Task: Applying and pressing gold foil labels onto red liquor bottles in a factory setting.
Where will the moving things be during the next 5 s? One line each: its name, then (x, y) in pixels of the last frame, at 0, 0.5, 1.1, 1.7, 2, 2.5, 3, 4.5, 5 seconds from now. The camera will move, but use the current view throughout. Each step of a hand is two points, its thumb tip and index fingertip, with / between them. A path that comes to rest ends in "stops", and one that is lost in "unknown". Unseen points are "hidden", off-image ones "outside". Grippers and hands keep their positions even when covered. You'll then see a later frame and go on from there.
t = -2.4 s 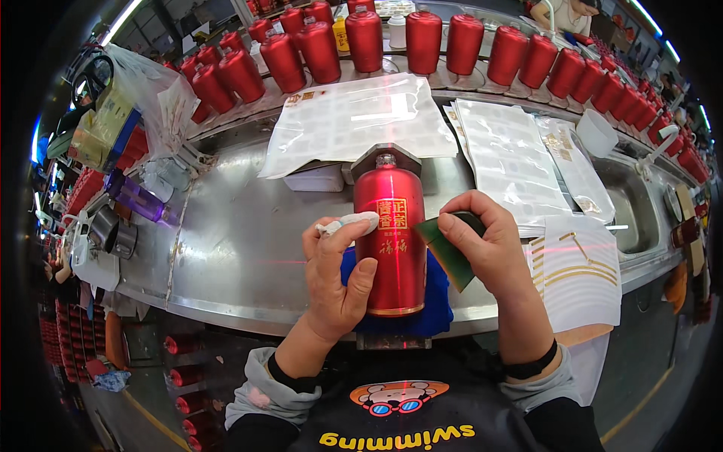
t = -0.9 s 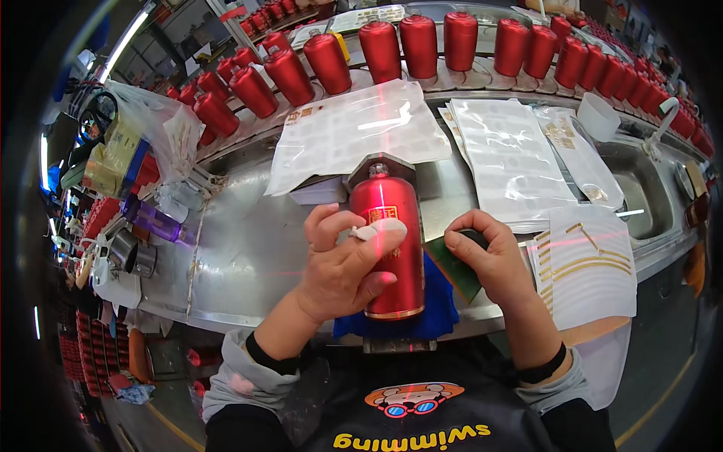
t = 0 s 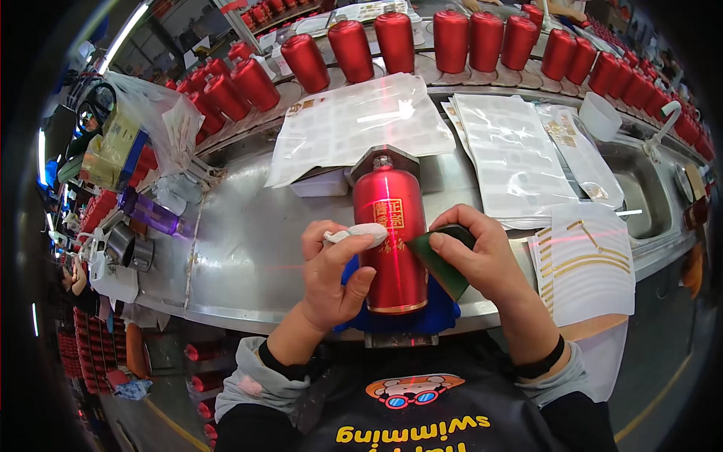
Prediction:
green squeegee card: (443, 258) (448, 214) (435, 227) (437, 224) (452, 217) (460, 226) (469, 237) hidden hidden
gold foil label with square seal: (389, 224) (389, 224) (389, 224) (389, 224) (389, 224) (391, 223) (389, 224) (566, 353) hidden
left hand: (376, 269)/(368, 236) (379, 243)/(354, 200) (383, 253)/(359, 211) (379, 245)/(356, 202) (372, 247)/(349, 198) (380, 244)/(358, 189) (383, 237)/(384, 230) (545, 347)/(550, 343) (555, 365)/(561, 357)
right hand: (433, 241)/(435, 231) (436, 215)/(432, 197) (401, 244)/(423, 220) (405, 242)/(425, 215) (435, 225)/(436, 205) unknown

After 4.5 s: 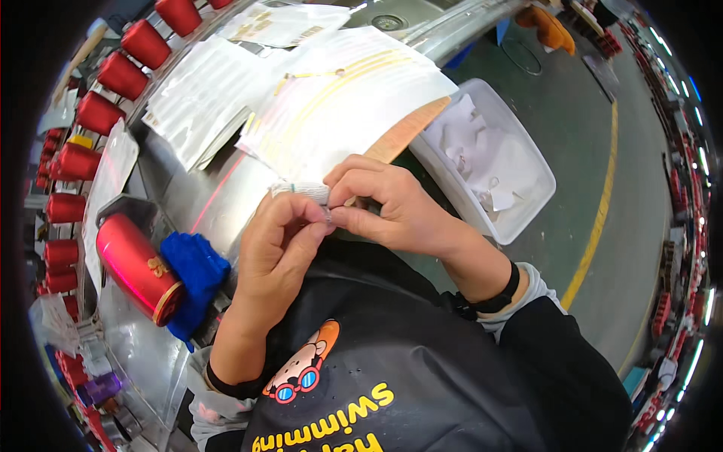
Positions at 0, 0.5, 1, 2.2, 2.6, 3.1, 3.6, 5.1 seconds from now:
gold foil label with square seal: hidden hidden hidden hidden (256, 25) (137, 140) (121, 252) (132, 252)
white plastic waste bin: (488, 160) (488, 160) (489, 159) (419, 207) stops
left hand: (318, 224)/(320, 216) (353, 232)/(357, 215) (273, 281)/(278, 262) (141, 374)/(148, 350) (152, 343)/(150, 324) (210, 303)/(135, 286) (135, 258)/(117, 247) (130, 256)/(117, 246)
right hand: (343, 219)/(341, 210) (494, 135)/(499, 143) (539, 138)/(541, 132) (320, 4)/outside (262, 30)/(273, 26) (148, 131)/(150, 117) (129, 247)/(121, 237) (138, 251)/(131, 202)

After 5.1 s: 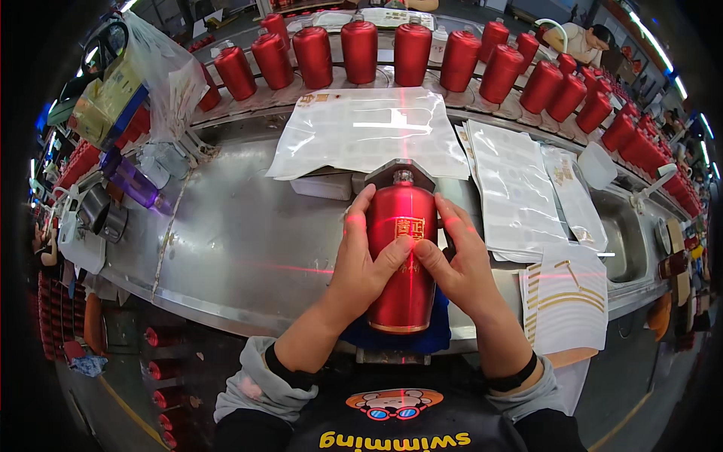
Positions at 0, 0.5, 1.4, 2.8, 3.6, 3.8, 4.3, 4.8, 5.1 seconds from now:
red liquor bottle: (403, 255) (400, 254) (403, 255) (400, 248) (402, 292) (349, 327) (196, 430) (198, 436) (194, 436)
green squeegee card: (444, 240) (443, 237) (416, 195) hidden hidden hidden hidden hidden hidden
left hand: (406, 238)/(370, 191) (400, 229)/(375, 191) (402, 243)/(370, 191) (360, 216)/(360, 188) (388, 222)/(390, 213) (295, 325)/(295, 292) (184, 428)/(179, 428) (189, 439)/(191, 445) (181, 434)/(182, 442)
right hand: (416, 245)/(439, 199) (415, 244)/(438, 196) (412, 198)/(424, 184) (417, 294)/(422, 283) (189, 132)/(225, 117) (98, 331)/(119, 291) outside/(113, 432) (125, 370)/(124, 330) (580, 32)/(574, 21)

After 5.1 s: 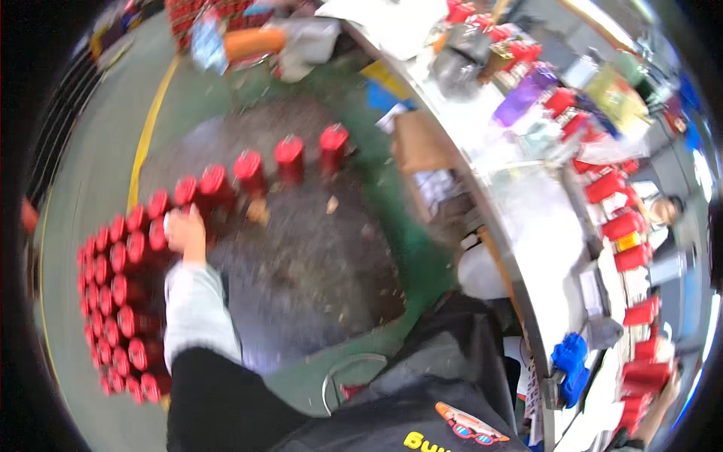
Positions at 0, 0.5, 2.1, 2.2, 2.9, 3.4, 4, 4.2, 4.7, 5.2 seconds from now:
red liquor bottle: (644, 377) (617, 367) (595, 356) (595, 356) (595, 356) (595, 356) (587, 354) stops
gold foil label with large characters: hidden hidden (590, 235) (591, 237) (653, 285) (597, 304) (630, 354) (632, 362) (604, 355) (602, 353)
left hand: (188, 206)/(172, 209) (548, 359)/(584, 331) (594, 222)/(592, 215) (596, 223)/(595, 217) (655, 276)/(650, 276) (618, 304)/(615, 295) (562, 378)/(605, 348) (570, 384)/(604, 344) (599, 357)/(598, 322) (599, 358)/(598, 322)
right hand: (676, 350)/(678, 344) (646, 358)/(640, 354) (621, 351)/(621, 347) (621, 349)/(621, 345) (647, 307)/(635, 295) (604, 298)/(603, 299) (636, 358)/(636, 360) (634, 369)/(636, 372) (612, 350)/(613, 348) (611, 347)/(610, 350)

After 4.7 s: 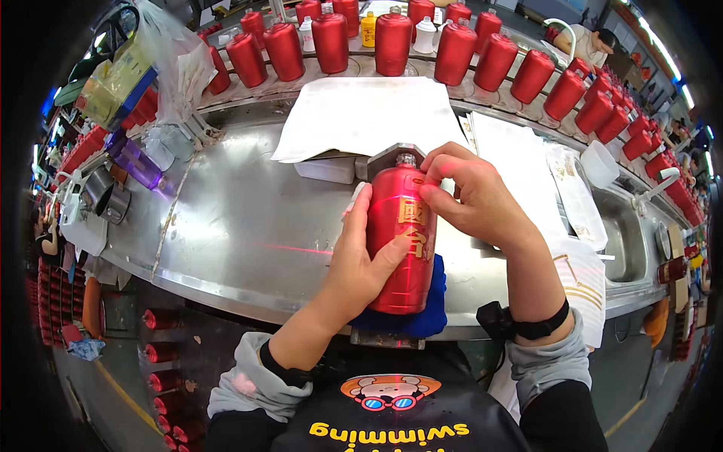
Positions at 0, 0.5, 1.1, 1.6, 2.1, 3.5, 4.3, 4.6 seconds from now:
left hand: (404, 241)/(365, 190) (404, 242)/(367, 190) (404, 241)/(367, 190) (388, 230)/(371, 188) (399, 238)/(366, 189) (400, 173)/(392, 171) (395, 186)/(389, 158) (387, 187)/(396, 157)
right hand: (428, 193)/(433, 185) (423, 192)/(430, 193) (423, 191)/(432, 192) (440, 208)/(442, 180) (419, 249)/(434, 199) (411, 253)/(431, 204) stops

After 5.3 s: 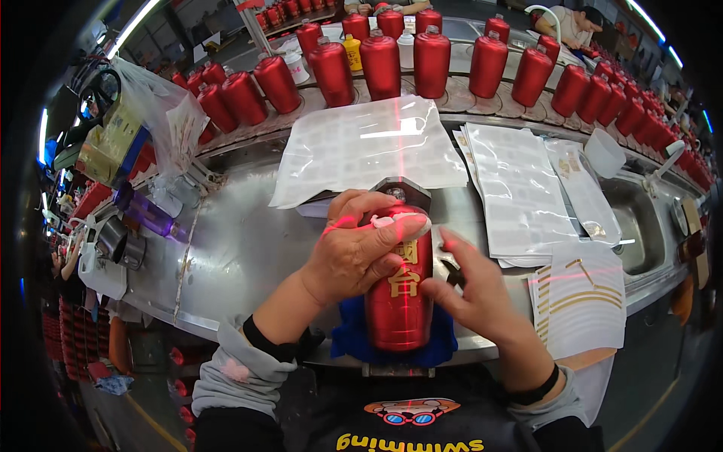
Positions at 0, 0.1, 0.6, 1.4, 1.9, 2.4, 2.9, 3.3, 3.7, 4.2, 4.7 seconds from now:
green squeegee card: (454, 275) (471, 251) (424, 203) (461, 261) hidden hidden hidden hidden hidden hidden hidden
white cover sheet: (520, 190) (520, 190) (520, 190) (520, 190) (520, 190) (520, 190) (520, 190) (520, 190) (520, 190) (506, 187) (491, 182)
left hand: (408, 263)/(418, 222) (404, 274)/(417, 229) (378, 311)/(372, 261) (414, 335)/(431, 297) (365, 255)/(360, 205) (368, 341)/(342, 276) (366, 342)/(341, 280) (367, 350)/(344, 291) (359, 354)/(339, 298) unknown
right hand: (431, 280)/(439, 230) (451, 257)/(457, 223) (409, 213)/(413, 196) (461, 242)/(463, 242) (393, 242)/(402, 230) (530, 210)/(526, 202) (502, 238)/(491, 225) (522, 139)/(518, 134) (546, 142)/(539, 136) (536, 142)/(534, 136) (475, 129)/(462, 123)

